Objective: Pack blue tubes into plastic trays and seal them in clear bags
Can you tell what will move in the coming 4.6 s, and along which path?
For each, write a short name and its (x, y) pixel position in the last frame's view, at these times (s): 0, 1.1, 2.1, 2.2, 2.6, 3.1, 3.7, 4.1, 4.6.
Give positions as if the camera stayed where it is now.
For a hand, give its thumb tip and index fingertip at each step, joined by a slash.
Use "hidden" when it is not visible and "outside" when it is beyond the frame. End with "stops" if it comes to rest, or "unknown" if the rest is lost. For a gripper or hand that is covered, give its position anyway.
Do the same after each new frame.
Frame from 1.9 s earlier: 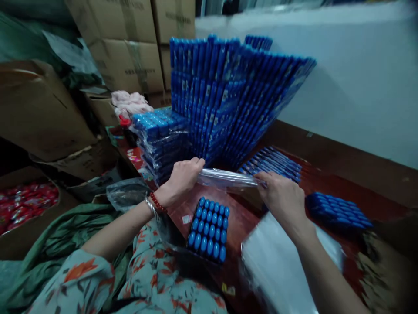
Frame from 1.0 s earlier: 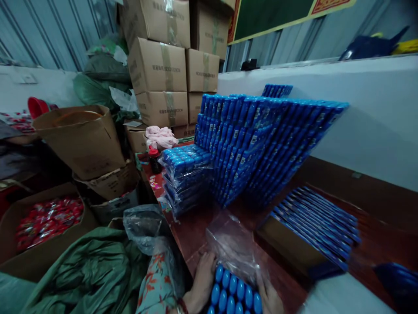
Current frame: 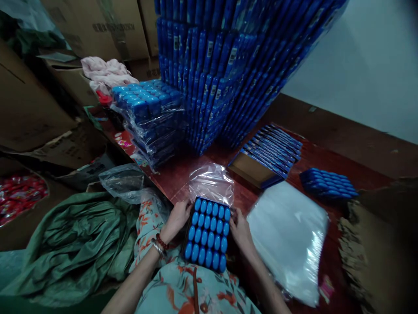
tray filled with blue tubes: (208, 234) (214, 232) (213, 206) (221, 210) (217, 198) (218, 195) (202, 197) (201, 197) (202, 194)
clear plastic bag: (211, 186) (215, 199) (216, 202) (227, 205) (222, 182) (225, 180) (208, 186) (208, 186) (206, 181)
left hand: (192, 204)/(194, 206) (185, 238)/(188, 240) (188, 214)/(185, 212) (190, 197)/(191, 193) (197, 166)/(198, 167) (196, 156)/(203, 156) (190, 162)/(200, 160) (184, 159)/(193, 159) (170, 154)/(182, 156)

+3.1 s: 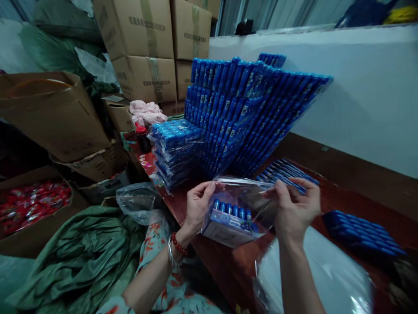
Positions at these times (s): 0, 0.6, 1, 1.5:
tray filled with blue tubes: (232, 222) (218, 222) stops
clear plastic bag: (238, 209) (221, 213) (221, 213) (220, 207)
left hand: (214, 182)/(220, 183) (209, 186)/(217, 186) (204, 184)/(211, 185) (193, 178)/(202, 180)
right hand: (278, 180)/(291, 178) (217, 189)/(210, 182) (211, 175)/(210, 175) (293, 224)/(285, 212)

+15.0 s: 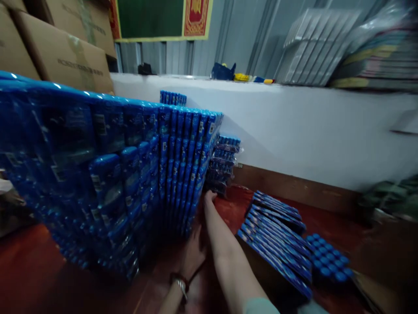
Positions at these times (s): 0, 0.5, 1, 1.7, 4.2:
blue cardboard tray: (268, 270) (268, 270) (256, 293) outside hidden
left hand: (203, 243)/(202, 224) (205, 251)/(205, 232) (223, 259)/(219, 251) outside unknown

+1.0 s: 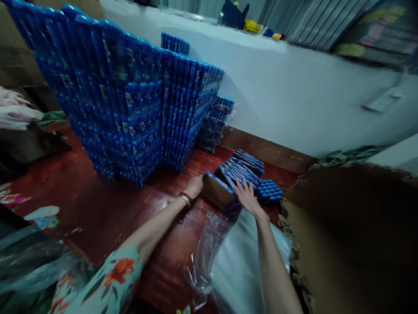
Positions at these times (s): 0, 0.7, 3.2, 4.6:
blue cardboard tray: (219, 193) (153, 257) (147, 279) (160, 283)
bunch of blue tubes: hidden hidden (157, 235) (165, 273)
left hand: (203, 180)/(202, 178) (144, 228)/(143, 225) (168, 268)/(123, 255) (149, 310)/(145, 286)
right hand: (233, 187)/(235, 178) (173, 244)/(173, 231) (178, 209)/(171, 211) (161, 236)/(158, 231)

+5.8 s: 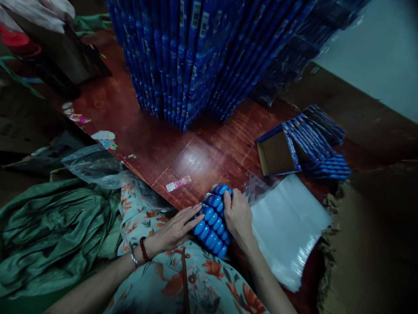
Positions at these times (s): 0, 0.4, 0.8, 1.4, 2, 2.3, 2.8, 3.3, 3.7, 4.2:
blue cardboard tray: (216, 227) (220, 218) (211, 217) (203, 212) (201, 213) (201, 212) (207, 217) (209, 216) (204, 223) (204, 223)
bunch of blue tubes: (215, 222) (221, 213) (212, 214) (206, 210) (203, 212) (204, 211) (213, 217) (215, 218) (207, 225) (207, 225)
clear plastic bag: hidden hidden hidden hidden hidden hidden hidden (290, 231) (274, 232) (266, 223)
left hand: (193, 231)/(204, 216) (200, 230)/(202, 198) (206, 217)/(196, 187) (190, 197)/(182, 177) (202, 169)/(200, 173) (201, 171)/(199, 172) (201, 236)/(211, 210) (208, 238)/(220, 208) (253, 216)/(250, 218) (257, 205)/(241, 202)
right hand: (226, 192)/(225, 196) (252, 205)/(252, 189) (212, 195)/(218, 179) (219, 197)/(221, 177) (206, 168)/(200, 161) (205, 163)/(204, 166) (264, 225)/(268, 220) (288, 228)/(279, 233) (278, 235)/(267, 217) (265, 206)/(264, 191)

